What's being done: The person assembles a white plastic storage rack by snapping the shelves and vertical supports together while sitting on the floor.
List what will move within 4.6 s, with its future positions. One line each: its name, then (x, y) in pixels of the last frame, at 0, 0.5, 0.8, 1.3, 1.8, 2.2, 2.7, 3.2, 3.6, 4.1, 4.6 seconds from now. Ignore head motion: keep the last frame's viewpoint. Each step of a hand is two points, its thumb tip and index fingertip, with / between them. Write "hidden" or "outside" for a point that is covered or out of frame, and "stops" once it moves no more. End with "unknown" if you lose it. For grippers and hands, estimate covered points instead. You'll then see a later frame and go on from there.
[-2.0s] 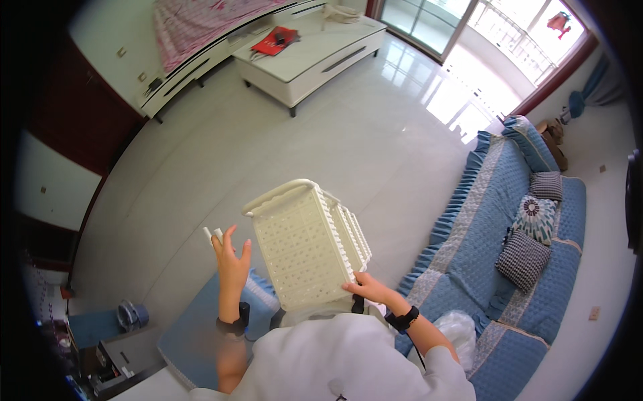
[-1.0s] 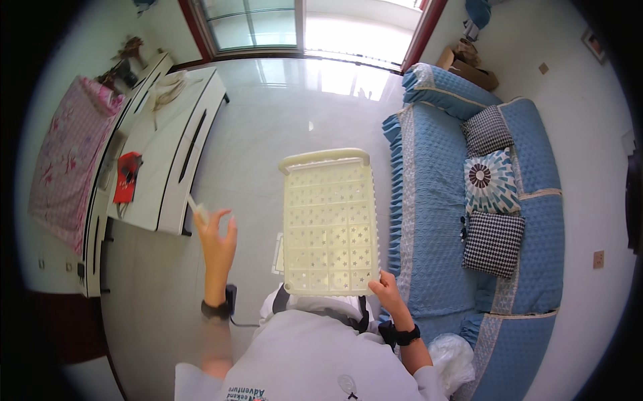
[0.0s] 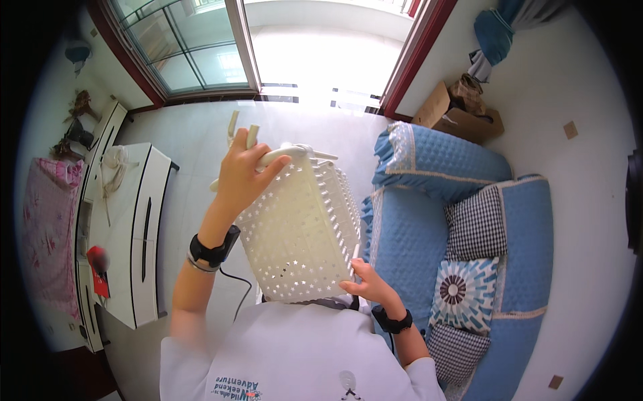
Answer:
white plastic tiered storage rack: (299, 229) (345, 98) (363, 46) (347, 24) (353, 12) (369, 18) (364, 58) (348, 59) (344, 54) (339, 51) (378, 58)
white curved plastic handle: (238, 131) (339, 35) (345, 15) outside outside outside (358, 24) (390, 172) (403, 156) (430, 203) (429, 217)
white curved plastic handle: (271, 157) (329, 81) (351, 41) (343, 27) (351, 19) (369, 19) (360, 39) (355, 19) (349, 7) outside (400, 6)
left hand: (287, 159)/(266, 158) (360, 75)/(346, 67) (370, 48)/(357, 40) (367, 22)/(354, 15) (381, 12)/(368, 9) (400, 10)/(389, 11) (370, 42)/(367, 37) (391, 163)/(394, 170) (414, 152)/(414, 153) (423, 190)/(420, 192) (394, 183)/(392, 183)
right hand: (338, 286)/(340, 276) (366, 163)/(364, 152) (390, 79)/(388, 68) (365, 29)/(360, 23) (382, 24)/(375, 17) (397, 28)/(386, 17) (392, 48)/(386, 40) (377, 39)/(374, 38) (372, 25)/(374, 27) (377, 17)/(375, 19) (403, 24)/(408, 32)

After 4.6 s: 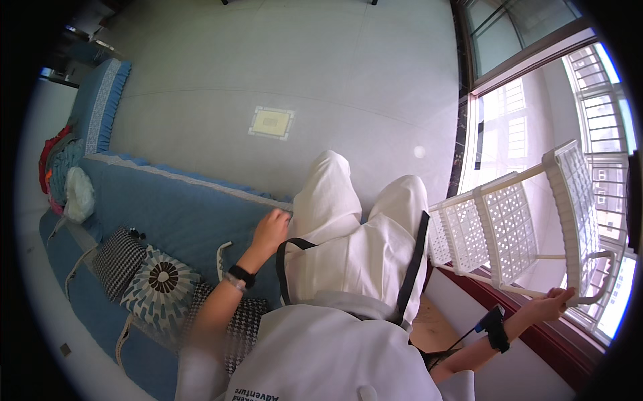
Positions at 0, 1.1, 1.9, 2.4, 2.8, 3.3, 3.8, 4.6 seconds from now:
white plastic tiered storage rack: (517, 229) (520, 158) (419, 99) (394, 110) (390, 117) (398, 128) (393, 130) (399, 130)
white curved plastic handle: (606, 281) (586, 177) (449, 95) (388, 96) (373, 100) (369, 111) (371, 116) (379, 111)
left hand: (289, 225)/(290, 221) (400, 229)/(397, 229) (374, 163)/(392, 121) (350, 164)/(349, 130) (384, 159)/(393, 141) (381, 167)/(378, 159) (377, 175)/(375, 174) (401, 176)/(402, 163)
right hand: (574, 285)/(559, 296) (562, 204)/(563, 203) (474, 152)/(470, 160) (420, 147)/(420, 152) (391, 158)/(399, 156) (390, 166)/(395, 164) (381, 137)/(394, 143) (378, 143)/(394, 143)

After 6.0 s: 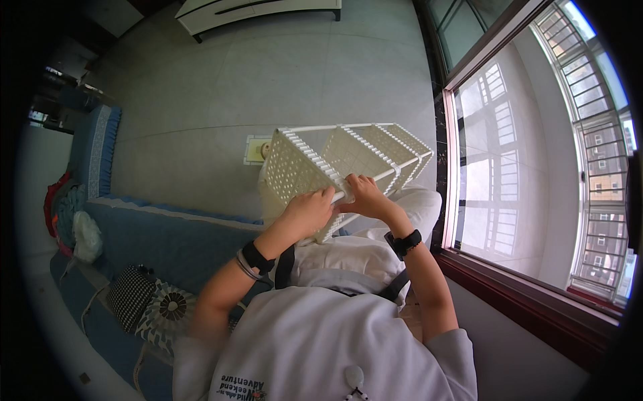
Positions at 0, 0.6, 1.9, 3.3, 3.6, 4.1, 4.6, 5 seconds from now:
white plastic tiered storage rack: (342, 170) (339, 165) (322, 172) (338, 165) (344, 163) (346, 162) (369, 161) (399, 184)
white curved plastic handle: (320, 219) (310, 227) (226, 294) hidden hidden hidden hidden hidden
white plastic support rod: (374, 179) (378, 193) (373, 195) (367, 193) (369, 190) (364, 187) (362, 170) (323, 174)
left hand: (335, 209)/(327, 196) (337, 220)/(333, 213) (236, 284)/(231, 279) (349, 210)/(345, 196) (350, 207)/(344, 196) (348, 206)/(341, 194) (334, 207)/(325, 192) (276, 205)/(271, 188)
right hand: (337, 211)/(346, 181) (342, 218)/(355, 195) (348, 221)/(359, 197) (391, 188)/(384, 174) (405, 183)/(412, 168) (381, 185)/(388, 186) (390, 168)/(400, 166) (409, 199)/(423, 194)

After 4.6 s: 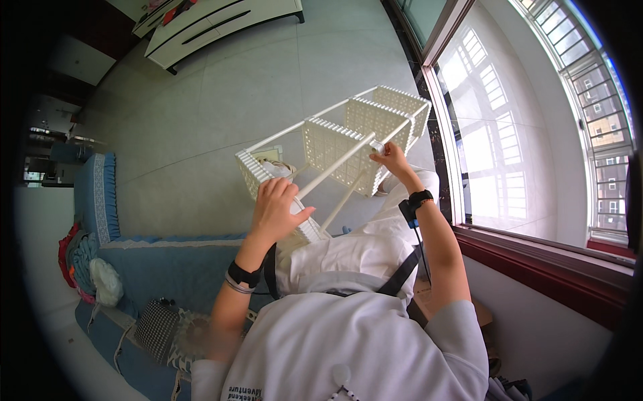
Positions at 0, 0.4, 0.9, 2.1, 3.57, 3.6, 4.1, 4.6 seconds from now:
white plastic tiered storage rack: (340, 155) (364, 172) (363, 172) (360, 179) (361, 179) (358, 179) (353, 179) (358, 172)
white plastic support rod: (335, 166) (258, 184) (282, 187) (290, 213) (259, 241) (256, 241) (260, 241) (266, 226)
left hand: (307, 209)/(294, 197) (246, 219)/(238, 204) (274, 238)/(284, 235) (264, 229)/(261, 219) (280, 235)/(274, 230) (278, 235)/(272, 230) (268, 236)/(273, 227) (279, 231)/(282, 221)
right hand: (369, 157)/(379, 153) (382, 185)/(397, 177) (375, 207)/(389, 200) (391, 223)/(402, 213) (366, 212)/(372, 203) (366, 212)/(371, 203) (373, 215)/(378, 207) (367, 213)/(372, 195)

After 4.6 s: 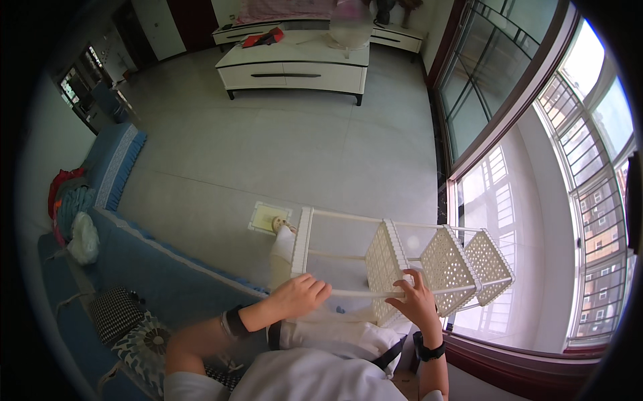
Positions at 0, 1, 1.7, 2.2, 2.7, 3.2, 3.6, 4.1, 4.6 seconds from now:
white plastic tiered storage rack: (395, 269) (391, 269) (394, 268) (386, 270) (387, 269) (395, 266) (406, 268) (426, 256) (428, 262)
white plastic support rod: (357, 294) (353, 279) (305, 208) (216, 303) (247, 333) stops
left hand: (317, 294)/(323, 287) (297, 278)/(303, 270) (283, 247)/(284, 244) (225, 330)/(222, 320) (240, 314)/(239, 310) (322, 190)/(323, 184) (357, 194)/(346, 195) (357, 209)/(359, 201) (361, 259)/(368, 255)
right hand: (389, 301)/(398, 288) (391, 297)/(399, 293) (397, 288)/(408, 265) (410, 283)/(410, 270) (409, 281)/(414, 263) (425, 282)/(435, 285) (429, 294)/(436, 299) (415, 304)/(425, 308) (429, 306)/(435, 306)

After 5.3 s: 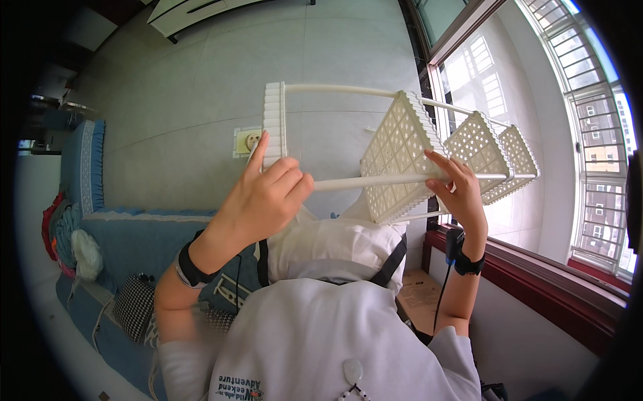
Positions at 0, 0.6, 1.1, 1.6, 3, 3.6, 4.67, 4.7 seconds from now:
white plastic tiered storage rack: (402, 157) (411, 159) (412, 160) (413, 160) (405, 165) (406, 167) (412, 170) (412, 170)
left hand: (299, 187)/(303, 180) (312, 221)/(315, 210) (294, 218)/(304, 214) (304, 213)/(321, 198) (280, 135)/(272, 132) (268, 158)/(258, 159) (267, 193)/(264, 201) (267, 193)/(264, 201)
right hand: (425, 185)/(428, 152) (437, 210)/(440, 176) (433, 210)/(440, 176) (435, 208)/(442, 177) (424, 222)/(430, 189) (421, 235)/(425, 200) (424, 250)/(429, 215) (425, 250)/(429, 215)

